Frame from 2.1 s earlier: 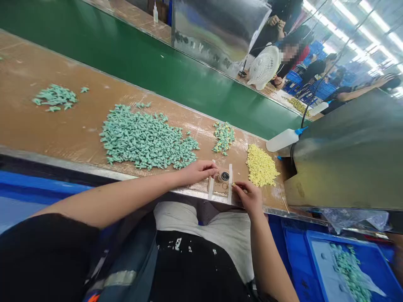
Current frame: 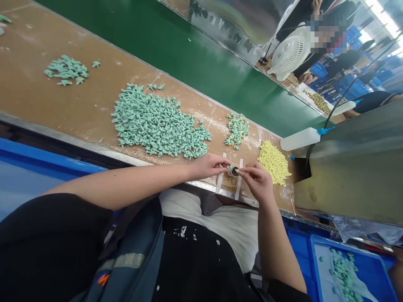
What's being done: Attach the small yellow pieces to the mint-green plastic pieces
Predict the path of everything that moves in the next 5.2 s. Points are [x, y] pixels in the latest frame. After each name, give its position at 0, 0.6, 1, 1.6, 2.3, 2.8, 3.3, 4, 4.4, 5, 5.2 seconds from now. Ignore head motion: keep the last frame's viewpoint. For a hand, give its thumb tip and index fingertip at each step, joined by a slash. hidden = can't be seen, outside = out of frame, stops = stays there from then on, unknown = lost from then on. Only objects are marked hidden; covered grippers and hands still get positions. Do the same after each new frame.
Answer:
mint-green plastic piece: [229, 168] [230, 169] [229, 171] [231, 178] hidden hidden hidden hidden hidden hidden hidden
small yellow piece: [237, 171] [234, 169] [232, 171] [234, 179] hidden hidden hidden hidden hidden hidden hidden
left hand: [228, 171]/[232, 167] [228, 173]/[234, 170] [228, 175]/[233, 173] [229, 181]/[233, 181] [211, 148]/[208, 145] [212, 146]/[210, 147] [229, 162]/[228, 165] [231, 162]/[226, 163] [230, 163]/[226, 161] [230, 165]/[231, 162] [230, 168]/[231, 166]
right hand: [239, 171]/[237, 171] [236, 170]/[233, 169] [235, 174]/[232, 171] [237, 180]/[238, 171] [250, 153]/[247, 155] [269, 165]/[266, 164] [260, 176]/[258, 177] [242, 178]/[240, 181] [240, 180]/[237, 181] [248, 176]/[243, 174] [246, 178]/[241, 176]

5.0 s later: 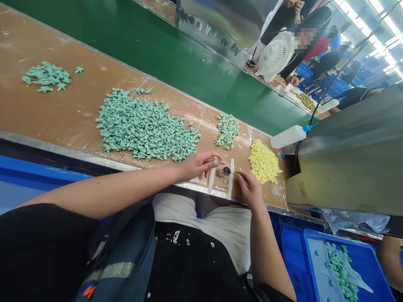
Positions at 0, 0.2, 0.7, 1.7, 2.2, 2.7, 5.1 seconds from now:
mint-green plastic piece: [216, 159] [216, 163] [217, 162] [218, 167] [221, 173] [231, 182] hidden
small yellow piece: [236, 172] [235, 175] [232, 181] [225, 169] [229, 174] [236, 185] hidden
left hand: [219, 165]/[221, 162] [219, 168]/[221, 166] [219, 168]/[225, 161] [217, 170]/[224, 168] [220, 177]/[225, 174] [232, 187]/[233, 187] [196, 160]/[194, 159]
right hand: [239, 175]/[235, 173] [238, 177]/[233, 176] [234, 183]/[231, 183] [226, 169]/[225, 171] [233, 175]/[231, 175] [239, 188]/[236, 187] unknown

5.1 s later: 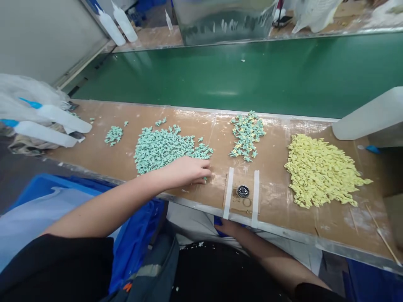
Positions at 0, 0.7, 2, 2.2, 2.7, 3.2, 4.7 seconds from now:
small yellow piece: hidden hidden hidden [292, 198] hidden hidden [248, 247]
left hand: [206, 179]/[205, 177] [212, 180]/[210, 180] [227, 204]/[229, 200] [230, 209]/[232, 205] [232, 211]/[232, 206] [239, 229]/[233, 217] [245, 252]/[236, 250]

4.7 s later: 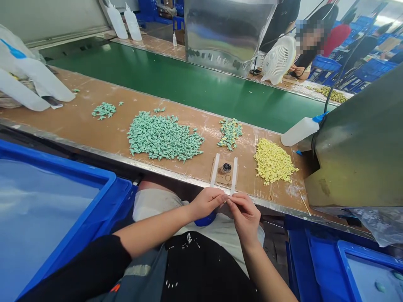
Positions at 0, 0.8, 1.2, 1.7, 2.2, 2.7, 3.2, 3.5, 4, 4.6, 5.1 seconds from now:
mint-green plastic piece: [227, 198] [218, 168] [218, 170] [222, 174] [223, 177] [223, 178] [223, 181] [224, 181] [218, 174] [221, 153] hidden
small yellow piece: [229, 198] [233, 169] [229, 169] [229, 168] [227, 176] [225, 177] [225, 180] [226, 180] hidden hidden hidden
left hand: [229, 195]/[218, 207] [217, 168]/[219, 167] [224, 175]/[221, 171] [225, 179]/[223, 177] [227, 181]/[226, 180] [225, 182]/[226, 181] [223, 184]/[225, 184] [225, 185]/[225, 184] [222, 171]/[218, 179] [224, 154]/[218, 155] [230, 154]/[226, 156]
right hand: [227, 200]/[225, 200] [235, 170]/[233, 172] [231, 169]/[229, 171] [230, 169]/[228, 170] [231, 177]/[228, 176] [229, 180]/[224, 178] [229, 183]/[225, 182] [229, 184]/[225, 182] [239, 183]/[235, 177] [259, 178]/[258, 174] [257, 178]/[256, 178]

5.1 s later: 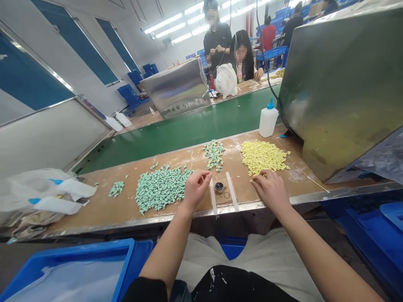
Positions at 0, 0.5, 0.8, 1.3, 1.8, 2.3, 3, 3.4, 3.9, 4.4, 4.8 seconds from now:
small yellow piece: [251, 181] [243, 196] [237, 203] [223, 217] [221, 188] [220, 187] [226, 184] [227, 183] [225, 186] stops
mint-green plastic piece: hidden hidden hidden hidden hidden hidden [196, 188] [202, 194] [214, 194] stops
left hand: [211, 175]/[211, 178] [233, 217]/[230, 216] [229, 221]/[225, 228] [221, 215]/[222, 230] [195, 187]/[196, 187] [197, 185]/[198, 185] [195, 191]/[196, 190] [204, 195]/[200, 195] [218, 195]/[218, 193] [219, 197]/[215, 197] [223, 200]/[220, 203]
right hand: [253, 182]/[254, 182] [244, 197]/[247, 199] [226, 218]/[231, 226] [224, 219]/[223, 221] [223, 187]/[223, 189] [221, 187]/[223, 189] [227, 185]/[227, 186] [228, 184]/[229, 185] [226, 187]/[226, 187] [226, 187]/[226, 188] [225, 188]/[223, 189]

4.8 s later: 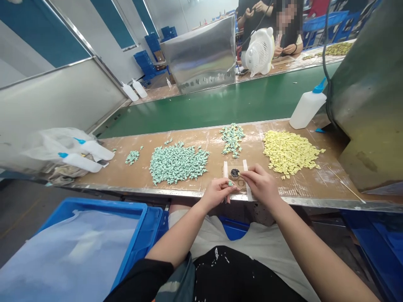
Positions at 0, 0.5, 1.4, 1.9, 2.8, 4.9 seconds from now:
small yellow piece: [239, 174] [236, 173] [234, 185] [234, 186] hidden hidden
left hand: [238, 187]/[233, 190] [239, 188]/[240, 187] [234, 191]/[235, 196] [235, 191]/[238, 193] [225, 178]/[228, 191] unknown
right hand: [242, 175]/[239, 176] [240, 175]/[236, 177] [239, 189]/[232, 187] [240, 189]/[232, 186] [239, 189]/[232, 184] [274, 183]/[273, 183]

